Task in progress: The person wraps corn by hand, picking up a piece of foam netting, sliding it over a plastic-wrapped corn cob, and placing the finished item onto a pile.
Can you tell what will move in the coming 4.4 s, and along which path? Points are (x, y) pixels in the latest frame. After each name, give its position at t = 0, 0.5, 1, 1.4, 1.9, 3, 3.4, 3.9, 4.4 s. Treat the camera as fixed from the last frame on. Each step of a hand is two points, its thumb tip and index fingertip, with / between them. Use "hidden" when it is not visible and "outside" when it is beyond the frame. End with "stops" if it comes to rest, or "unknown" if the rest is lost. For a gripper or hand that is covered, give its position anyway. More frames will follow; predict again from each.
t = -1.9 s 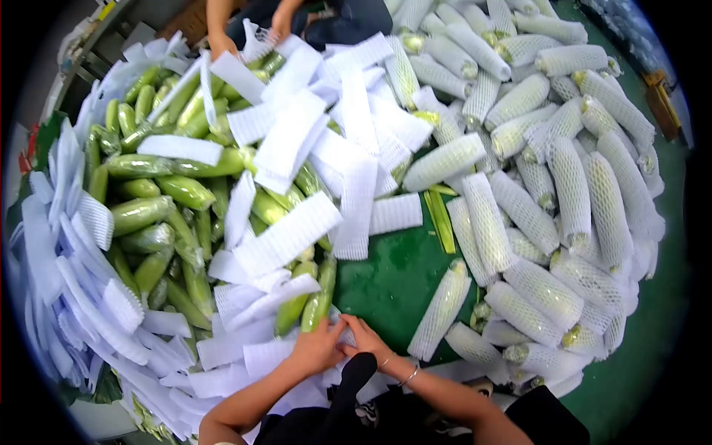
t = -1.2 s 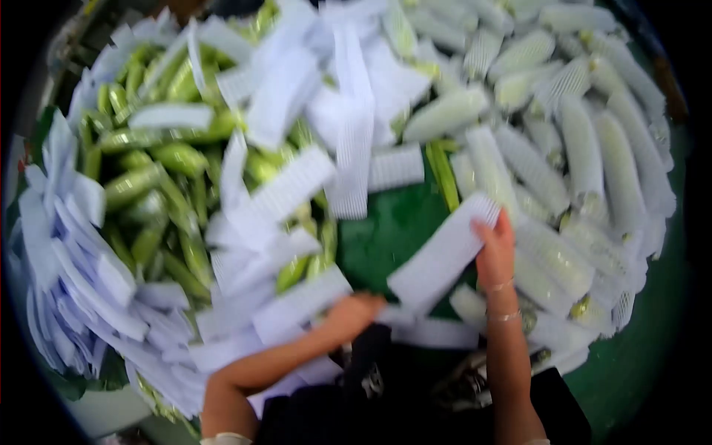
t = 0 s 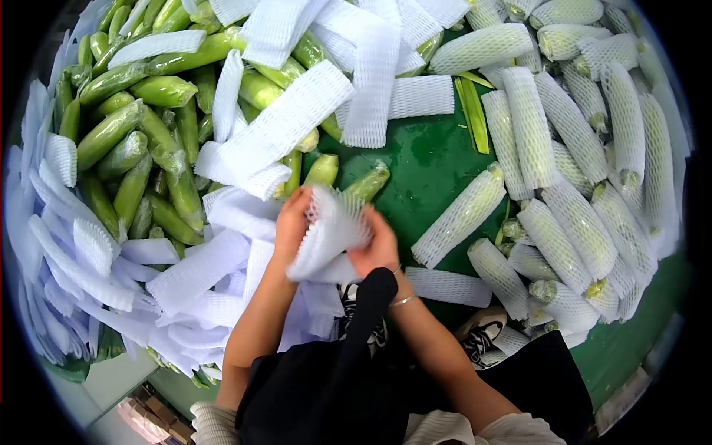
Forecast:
white foam net sleeve: (328, 234) (326, 281) (349, 134) (403, 193) hidden hidden hidden hidden hidden
plastic-wrapped corn cob: (365, 186) (367, 189) (346, 136) (406, 197) hidden hidden hidden hidden hidden
white foam net sleeve: (421, 97) (421, 97) (421, 97) (456, 162) (561, 45) (345, 195) (405, 190) (377, 178) (330, 187)
left hand: (304, 189)/(315, 188) (343, 224)/(347, 250) (328, 126)/(329, 119) (378, 151)/(367, 134) (562, 118)/(576, 66) (320, 260)/(328, 252) (307, 193)/(320, 158) (327, 164)/(329, 164) (314, 166)/(305, 174)
right hand: (361, 218)/(353, 206) (371, 245)/(385, 250) (376, 124)/(378, 131) (386, 216)/(421, 160) unknown

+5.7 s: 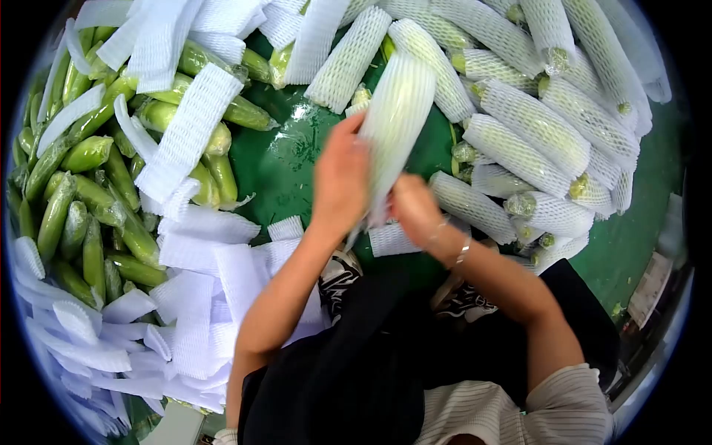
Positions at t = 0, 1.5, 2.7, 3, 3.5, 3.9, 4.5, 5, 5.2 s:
white foam net sleeve: hidden (343, 63) (250, 78) (216, 133) (243, 111) (422, 25) (322, 13) stops
plastic-wrapped corn cob: hidden (281, 41) (286, 29) (264, 121) (243, 112) (428, 30) (322, 13) stops
white foam net sleeve: hidden (361, 8) (361, 8) (361, 8) (361, 8) (361, 8) (292, 54) (287, 124) (279, 125)
left hand: (379, 145)/(351, 113) (298, 40)/(304, 41) (306, 76)/(298, 49) (266, 113)/(287, 104) (271, 121)/(266, 110) (366, 162)/(353, 128) (263, 273)/(263, 264) (234, 121)/(234, 119) (250, 130)/(247, 132)
right hand: (387, 173)/(372, 192) (338, 35)/(328, 36) (303, 52)/(308, 53) (285, 52)/(300, 77) (299, 84)/(307, 90) (452, 88)/(473, 70) outside (264, 99)/(261, 104) (241, 106)/(243, 105)

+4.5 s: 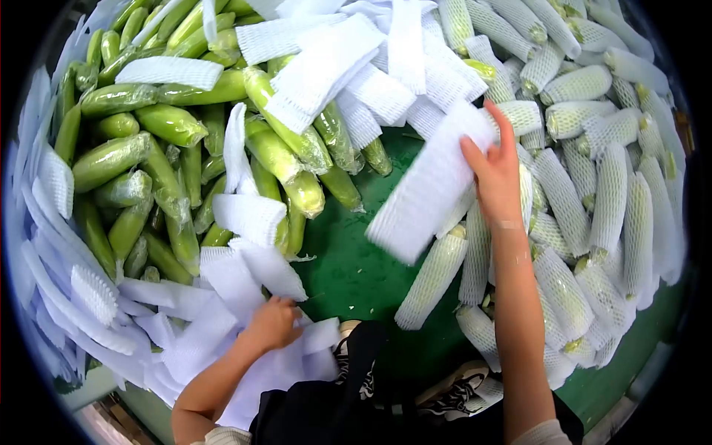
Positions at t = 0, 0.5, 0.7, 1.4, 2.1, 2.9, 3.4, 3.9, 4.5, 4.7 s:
white foam net sleeve: (432, 184) (389, 229) (374, 217) (393, 296) (580, 209) (550, 117) stops
plastic-wrapped corn cob: (342, 187) (342, 187) (342, 187) (372, 262) (580, 209) (550, 117) stops
white foam net sleeve: hidden hidden hidden hidden hidden (351, 291) (369, 147) (335, 201) (383, 256) (456, 270)
plastic-wrapped corn cob: (338, 139) (338, 139) (338, 139) (338, 139) (338, 139) (338, 139) (338, 139) (321, 118) (401, 206) (416, 217)
left hand: (295, 328)/(297, 320) (348, 204)/(347, 199) (348, 209)/(341, 207) (357, 244)/(371, 248) (404, 136)/(372, 111) (325, 307)/(314, 307) (329, 121)/(329, 119) (349, 149)/(355, 152) (375, 209)/(388, 222) (404, 200)/(418, 208)
right hand: (464, 140)/(476, 113) (376, 192)/(370, 194) (350, 183)/(348, 180) (381, 226)/(382, 238) (556, 195)/(530, 179) (371, 272)/(383, 251) (365, 112)/(360, 118) (363, 159)/(363, 164) (406, 193)/(408, 205) (435, 195)/(424, 204)

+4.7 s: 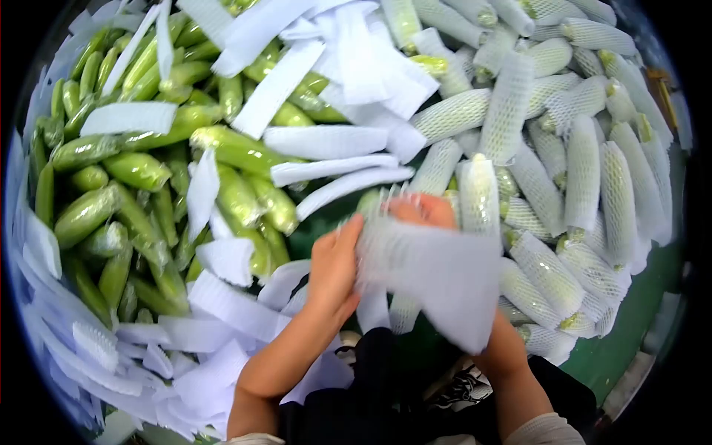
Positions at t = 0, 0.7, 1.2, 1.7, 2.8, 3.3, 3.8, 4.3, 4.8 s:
white foam net sleeve: (428, 273) (408, 206) (530, 144) stops
plastic-wrapped corn cob: (378, 228) (411, 199) (527, 144) stops
white foam net sleeve: (325, 141) (325, 141) (325, 141) (290, 137) (336, 204) (392, 282) (352, 191) (339, 261) (604, 68)
plastic-wrapped corn cob: hidden hidden (320, 167) (320, 167) (320, 167) (364, 224) (359, 212) (337, 268) (601, 66)
left hand: (360, 215)/(377, 220) (367, 212)/(375, 211) (354, 212)/(352, 185) (287, 354)/(294, 348) (327, 163)/(301, 161) (333, 221)/(352, 221) (342, 201)/(350, 203) (324, 219)/(325, 235) (285, 189)/(260, 161)
right hand: (391, 205)/(383, 215) (416, 224)/(396, 225) (367, 167)/(384, 139) (302, 155)/(290, 117) (329, 160)/(343, 157) (364, 195)/(369, 197) (373, 190)/(369, 196) (359, 221)/(356, 215) (501, 79)/(476, 72)

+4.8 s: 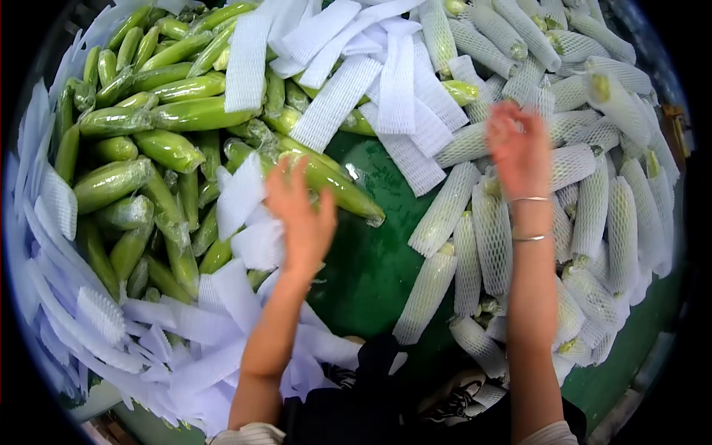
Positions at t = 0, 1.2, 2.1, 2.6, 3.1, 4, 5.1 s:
white foam net sleeve: hidden (396, 227) (352, 327) (362, 245) (378, 255) (610, 84) hidden
plastic-wrapped corn cob: (337, 187) (337, 187) (358, 254) (353, 244) (382, 259) (610, 84) hidden
white foam net sleeve: hidden (398, 118) (398, 118) (398, 118) (398, 118) (400, 121) (469, 315)
plastic-wrapped corn cob: hidden (294, 241) (294, 241) (294, 241) (294, 241) (294, 241) (359, 260)
left hand: (322, 189)/(304, 159) (364, 217)/(369, 209) (351, 251)/(380, 256) (333, 227)/(339, 238) (350, 223)/(348, 236) (313, 256)/(288, 210) (375, 289)/(369, 273)
right hand: (529, 112)/(507, 103) (378, 219)/(368, 215) (372, 259)/(378, 258) (361, 213)/(362, 224) (369, 215)/(373, 216) (396, 77)/(418, 58) (433, 277)/(427, 283)

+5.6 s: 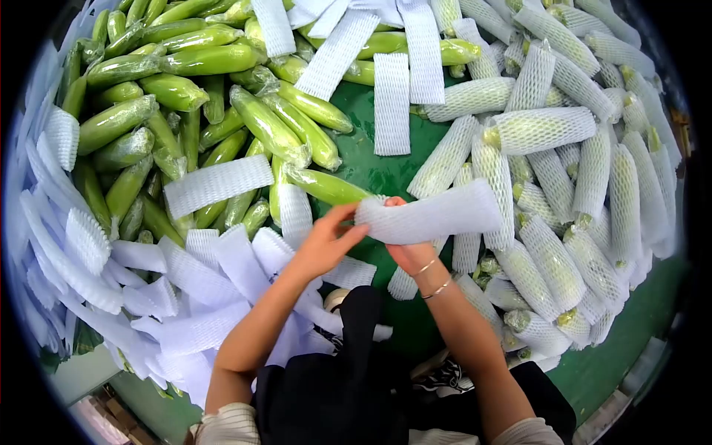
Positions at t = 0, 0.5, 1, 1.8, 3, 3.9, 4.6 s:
white foam net sleeve: (428, 215) (394, 232) (344, 232) (535, 127) hidden hidden hidden
plastic-wrapped corn cob: (328, 187) (326, 189) (330, 208) (534, 121) hidden hidden hidden
white foam net sleeve: (392, 105) (392, 105) (392, 105) (392, 105) (304, 168) (285, 253) (336, 224)
plastic-wrapped corn cob: (269, 128) (269, 128) (269, 128) (269, 128) (269, 128) (330, 245) (333, 235)
left hand: (365, 228)/(365, 210) (357, 209)/(362, 211) (306, 188)/(329, 187) (400, 160)/(392, 155) (281, 135)/(289, 124) (324, 202)/(350, 205) (324, 203)/(325, 214)
right hand: (391, 203)/(387, 209) (371, 209)/(391, 209) (334, 164)/(331, 176) (526, 121)/(498, 108) (304, 128)/(302, 127) (331, 204)/(331, 212) (363, 197)/(364, 208)

